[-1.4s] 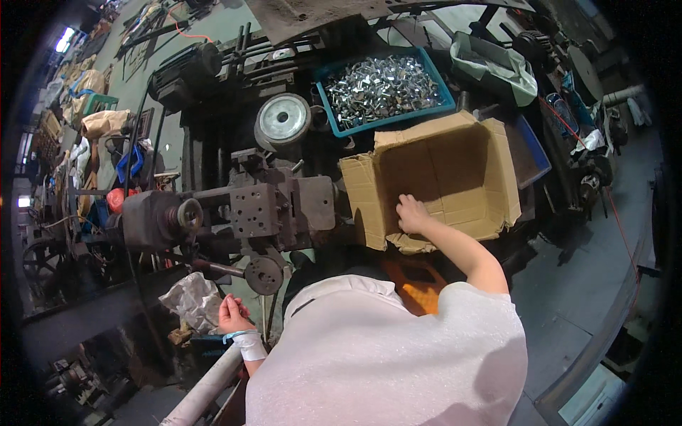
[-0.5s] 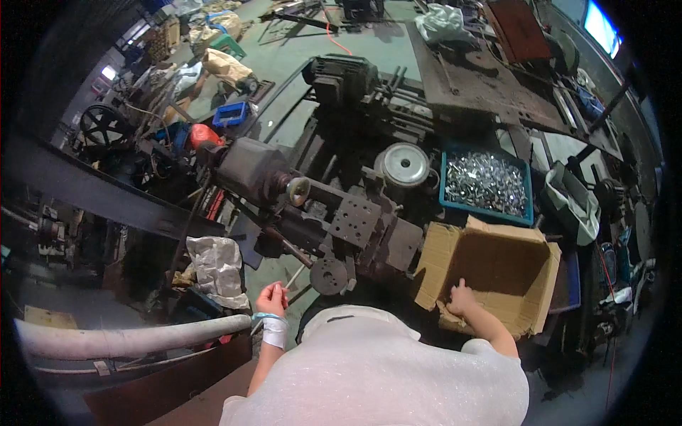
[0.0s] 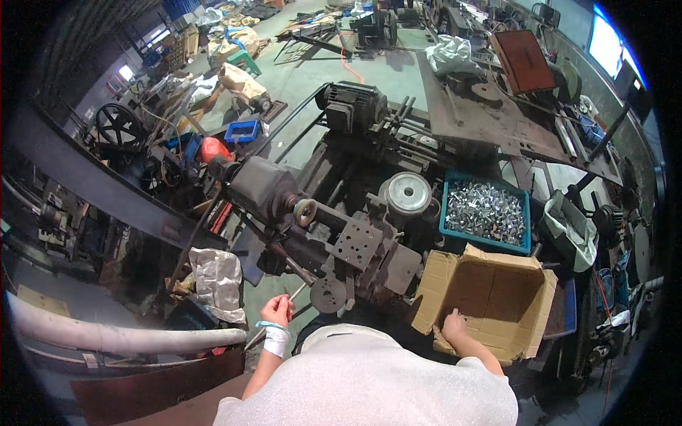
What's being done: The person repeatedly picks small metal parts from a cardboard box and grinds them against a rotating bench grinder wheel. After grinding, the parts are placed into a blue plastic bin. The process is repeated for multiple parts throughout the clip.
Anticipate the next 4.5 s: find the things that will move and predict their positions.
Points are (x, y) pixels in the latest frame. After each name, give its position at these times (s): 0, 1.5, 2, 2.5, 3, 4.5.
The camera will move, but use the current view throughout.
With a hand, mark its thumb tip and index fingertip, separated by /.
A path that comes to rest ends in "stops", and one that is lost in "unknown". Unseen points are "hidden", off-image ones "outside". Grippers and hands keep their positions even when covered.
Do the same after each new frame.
handful of small shiny metal parts: hidden (486, 304) (415, 294) (345, 304) hidden hidden
small shiny metal part: hidden hidden hidden hidden (311, 274) (315, 237)
left hand: (283, 297)/(286, 297) (288, 295)/(292, 295) (368, 274)/(385, 285) (350, 277)/(363, 281) (309, 277)/(315, 281) (312, 238)/(312, 243)
right hand: (447, 328)/(451, 321) (491, 292)/(486, 291) (420, 274)/(416, 277) (341, 288)/(345, 278) (312, 272)/(312, 264) (321, 231)/(322, 233)

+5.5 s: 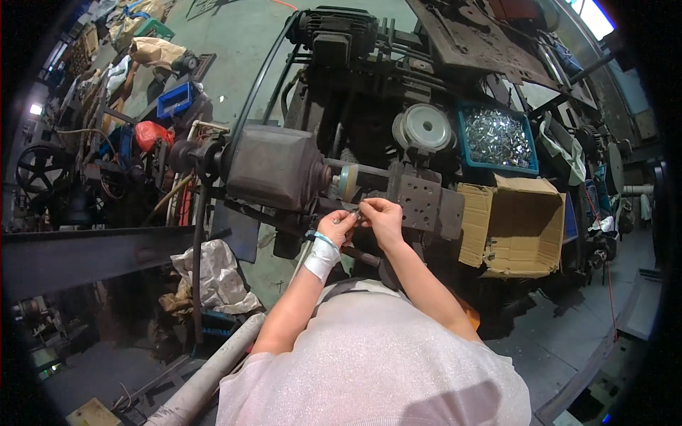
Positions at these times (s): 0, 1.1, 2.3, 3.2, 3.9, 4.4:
left hand: (353, 214)/(354, 220) (354, 204)/(369, 214) (352, 208)/(353, 211) (356, 214)/(357, 220) (340, 208)/(351, 213) (338, 216)/(355, 214)
right hand: (362, 205)/(360, 203) (361, 226)/(360, 220) (359, 198)/(359, 198) (363, 205)/(362, 202) (368, 198)/(367, 199) (352, 233)/(356, 225)

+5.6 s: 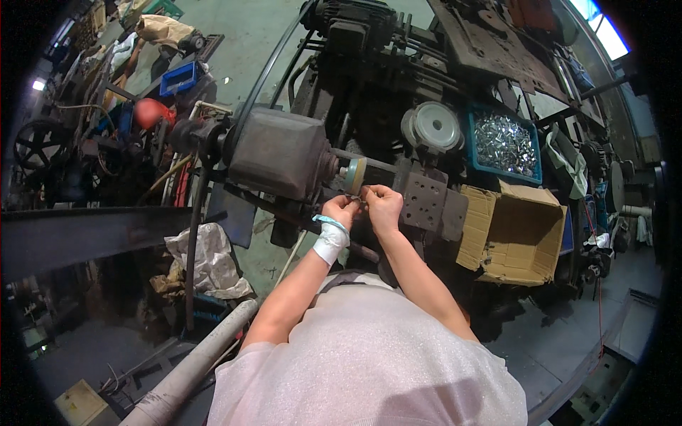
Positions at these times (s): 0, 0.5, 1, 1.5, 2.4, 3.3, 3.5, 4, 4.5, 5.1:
handful of small shiny metal parts: hidden hidden hidden (338, 226) hidden hidden hidden hidden (387, 218) hidden
small shiny metal part: (357, 198) (363, 212) (357, 199) (384, 210) hidden hidden hidden hidden hidden hidden
small shiny metal part: hidden hidden hidden hidden (357, 217) (360, 202) (360, 208) (355, 198) hidden hidden
left hand: (357, 199)/(358, 205) (356, 211)/(361, 219) (357, 198)/(358, 204) (336, 205)/(346, 201) (355, 219)/(356, 218) (350, 204)/(355, 212) (353, 209)/(357, 217) (354, 199)/(356, 202) (342, 208)/(354, 208) (348, 224)/(350, 215)
right hand: (364, 189)/(364, 190) (370, 203)/(365, 201) (365, 187)/(363, 189) (384, 195)/(380, 199) (364, 213)/(366, 211) (369, 196)/(367, 193) (367, 206)/(365, 202) (365, 191)/(364, 191) (382, 201)/(380, 200) (358, 224)/(357, 220)

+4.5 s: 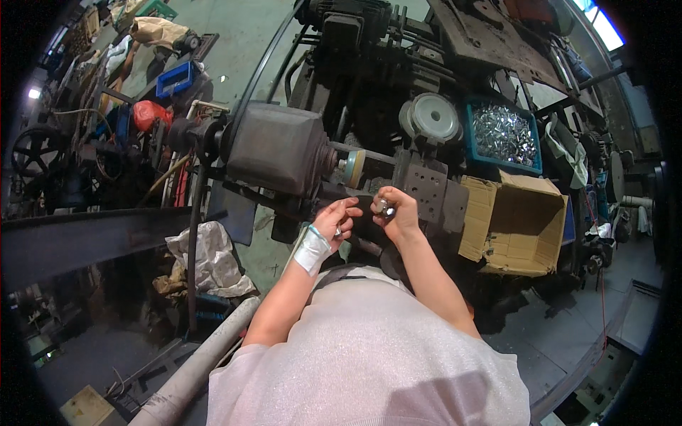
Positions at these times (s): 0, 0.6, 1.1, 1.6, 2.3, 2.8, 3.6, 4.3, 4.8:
small shiny metal part: hidden (351, 216) (357, 194) (358, 192) (360, 194) (360, 191) hidden hidden hidden
small shiny metal part: hidden hidden hidden hidden hidden hidden hidden (355, 211) (356, 192)
left hand: (342, 201)/(354, 201) (348, 217)/(351, 209) (357, 197)/(358, 203) (357, 195)/(359, 203) (359, 198)/(359, 202) (357, 193)/(356, 205) (345, 213)/(351, 204) (352, 214)/(353, 210) (355, 194)/(357, 196)
right hand: (382, 193)/(380, 193) (359, 217)/(357, 214) (365, 188)/(364, 189) (366, 186)/(365, 185) (366, 188)/(366, 186) (367, 185)/(366, 184) (354, 221)/(355, 221) (364, 209)/(364, 207) (365, 185)/(363, 185)

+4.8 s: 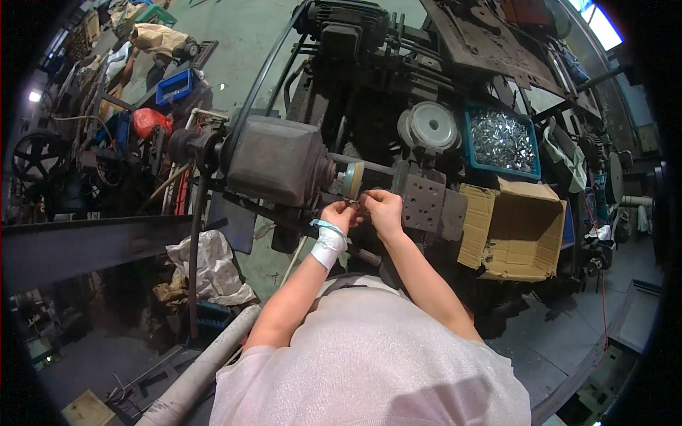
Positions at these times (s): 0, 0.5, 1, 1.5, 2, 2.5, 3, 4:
handful of small shiny metal parts: hidden hidden hidden hidden (439, 276) (447, 306) (465, 301) (432, 316)
left hand: (353, 204)/(356, 207) (345, 208)/(354, 217) (356, 211)/(357, 214) (349, 228)/(350, 238) (309, 273)/(312, 273) (327, 274)/(329, 282) (362, 291)/(366, 298) (387, 234)/(383, 234)
right hand: (363, 196)/(361, 196) (365, 206)/(363, 204) (363, 200)/(362, 199) (380, 207)/(378, 204) (447, 253)/(443, 250) (454, 284)/(449, 283) (464, 282)/(459, 283) (426, 304)/(423, 306)

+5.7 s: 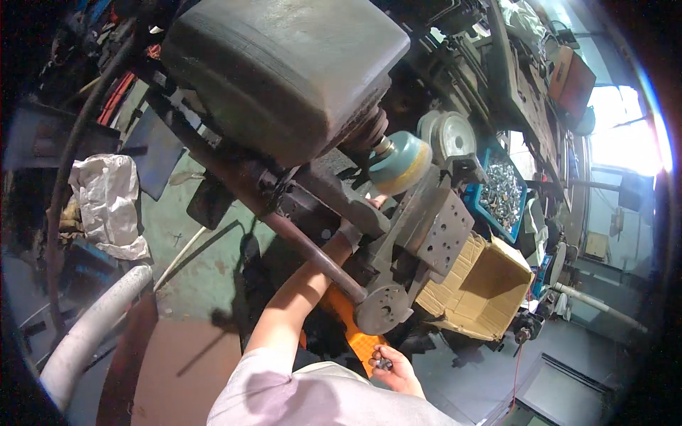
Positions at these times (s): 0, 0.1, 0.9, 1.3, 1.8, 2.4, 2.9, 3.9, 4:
handful of small shiny metal parts: (384, 363) (383, 365) (377, 364) (355, 366) (363, 382) hidden hidden hidden hidden
small shiny metal part: hidden hidden hidden (328, 362) (326, 375) (339, 367) (370, 312) (362, 204) (360, 199)
left hand: (383, 213)/(380, 204) (383, 211)/(380, 202) (320, 243)/(322, 237) (320, 371)/(316, 364) (317, 381)/(321, 365) (328, 370)/(327, 362) (359, 319)/(358, 314) (360, 212)/(352, 220) (358, 205)/(351, 216)
right hand: (385, 349)/(378, 350) (385, 349)/(378, 350) (375, 354)/(370, 354) (350, 374)/(343, 355) (338, 389)/(339, 375) (348, 376)/(355, 357) (390, 314)/(384, 305) (381, 202)/(377, 198) (379, 197)/(375, 192)

